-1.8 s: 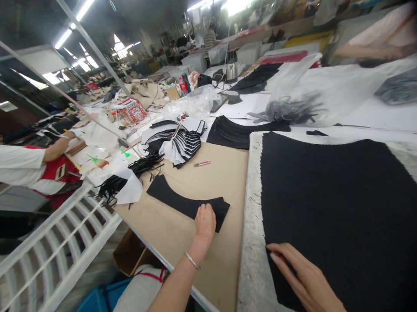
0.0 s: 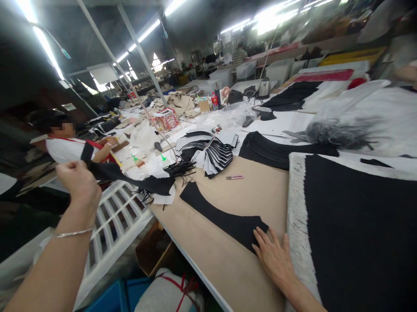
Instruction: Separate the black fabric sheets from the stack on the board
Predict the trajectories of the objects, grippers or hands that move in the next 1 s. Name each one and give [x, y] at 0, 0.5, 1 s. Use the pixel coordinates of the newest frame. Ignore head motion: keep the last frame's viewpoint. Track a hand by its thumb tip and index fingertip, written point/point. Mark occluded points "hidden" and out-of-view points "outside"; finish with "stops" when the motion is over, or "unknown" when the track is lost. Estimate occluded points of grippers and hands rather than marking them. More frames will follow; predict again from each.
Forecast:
curved black fabric piece: hidden [206, 289] outside
right hand: [257, 245]/[254, 232] [269, 265]/[255, 258] outside

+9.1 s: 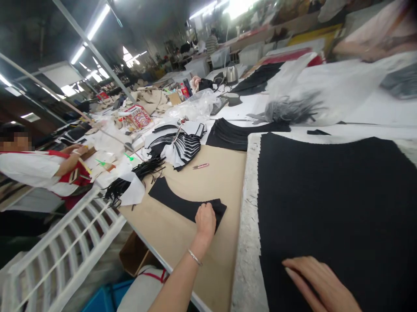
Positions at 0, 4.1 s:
curved black fabric piece: [184, 207] outside
left hand: [210, 208]/[213, 210] [291, 297]/[258, 260]

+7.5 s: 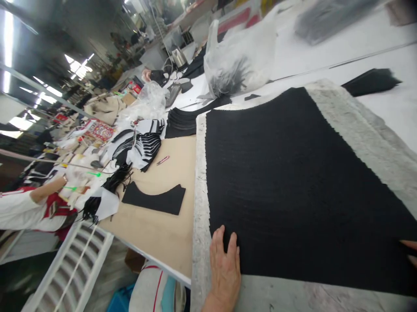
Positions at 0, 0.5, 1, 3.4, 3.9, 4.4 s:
curved black fabric piece: [154, 202] [154, 202] [147, 203] hidden hidden [310, 306]
left hand: [228, 248]/[233, 233] [178, 212]/[179, 208] [168, 200]/[171, 200] unknown

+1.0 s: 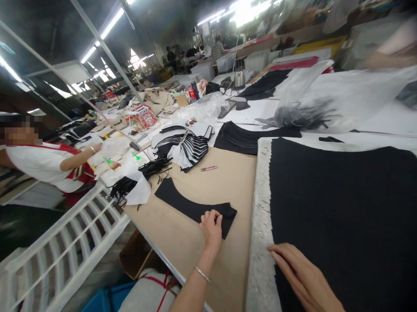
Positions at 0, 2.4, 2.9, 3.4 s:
curved black fabric piece: [191, 209] hidden hidden outside

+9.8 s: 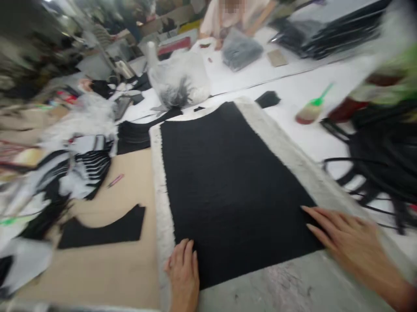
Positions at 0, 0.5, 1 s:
curved black fabric piece: [101, 235] [88, 240] [77, 244]
left hand: [191, 254]/[193, 242] [131, 222]/[125, 223] [126, 221]/[126, 226]

